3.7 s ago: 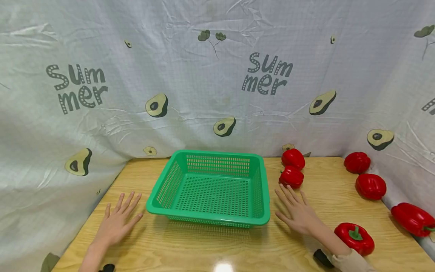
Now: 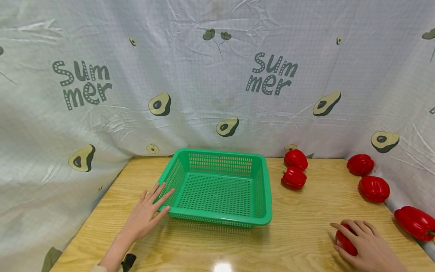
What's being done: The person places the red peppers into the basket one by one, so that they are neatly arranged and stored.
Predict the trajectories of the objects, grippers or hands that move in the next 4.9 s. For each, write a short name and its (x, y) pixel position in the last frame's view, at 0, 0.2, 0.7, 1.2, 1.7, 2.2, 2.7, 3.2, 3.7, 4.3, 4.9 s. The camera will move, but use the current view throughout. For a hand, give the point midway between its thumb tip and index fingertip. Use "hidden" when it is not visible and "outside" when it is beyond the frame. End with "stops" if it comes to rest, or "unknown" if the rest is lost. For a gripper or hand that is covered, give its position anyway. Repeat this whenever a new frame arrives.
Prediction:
red bell pepper: (354, 240) (354, 240) (352, 240) (343, 234) (334, 223) (315, 208) (297, 188) (276, 174) (261, 165) (252, 163) (250, 167)
right hand: (328, 238) (328, 237) (331, 237) (324, 233) (317, 222) (301, 208) (284, 189) (263, 174) (249, 166) (242, 166) (240, 171)

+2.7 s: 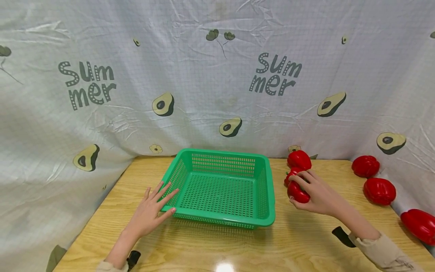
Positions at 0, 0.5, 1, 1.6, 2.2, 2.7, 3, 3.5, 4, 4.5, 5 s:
red bell pepper: (300, 190) (279, 175) (264, 166) (255, 164) (253, 168) (252, 170) (250, 171) (249, 175) stops
right hand: (288, 190) (266, 175) (252, 167) (245, 166) (243, 171) (243, 173) (242, 175) (242, 179) (242, 181) (240, 178) (243, 178)

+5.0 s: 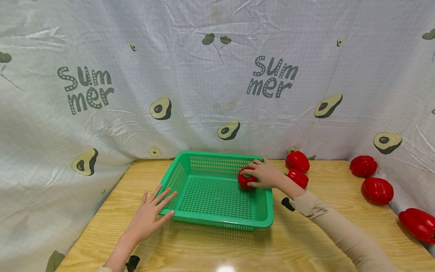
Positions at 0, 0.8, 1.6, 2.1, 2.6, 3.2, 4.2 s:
right hand: (241, 180) (255, 177) (274, 176) (280, 177) stops

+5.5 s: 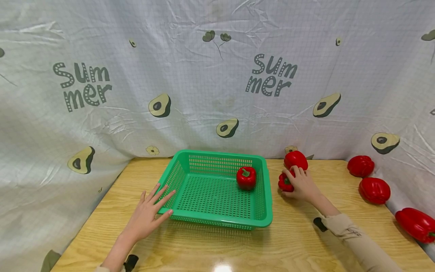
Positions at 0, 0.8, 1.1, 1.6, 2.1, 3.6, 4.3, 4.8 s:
red bell pepper: (288, 182) (285, 184) (284, 184) (282, 182) (281, 179) (261, 175) (253, 180) (249, 183)
right hand: (280, 182) (278, 185) (277, 184) (274, 183) (273, 178) (251, 174) (244, 179) (240, 182)

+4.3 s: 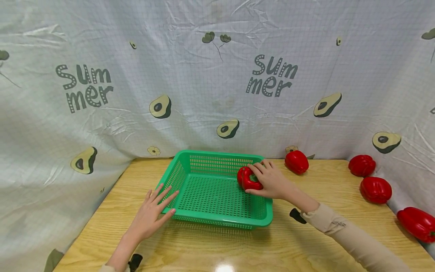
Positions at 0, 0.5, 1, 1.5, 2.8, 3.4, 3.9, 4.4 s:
red bell pepper: (253, 180) (249, 183) (246, 193) stops
right hand: (244, 179) (240, 182) (239, 188) (238, 194) (240, 194) (241, 194) (245, 189) (260, 179)

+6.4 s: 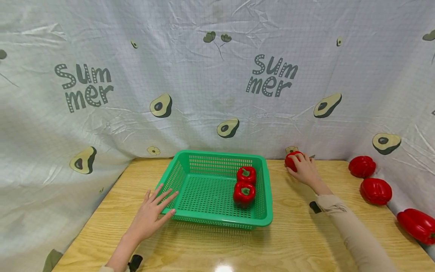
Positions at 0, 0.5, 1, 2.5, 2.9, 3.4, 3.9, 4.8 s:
red bell pepper: (296, 162) (296, 162) (296, 162) (297, 169) (296, 170) (293, 170) (289, 170) (278, 166)
right hand: (285, 163) (285, 161) (286, 161) (288, 168) (287, 168) (285, 169) (281, 170) (271, 166)

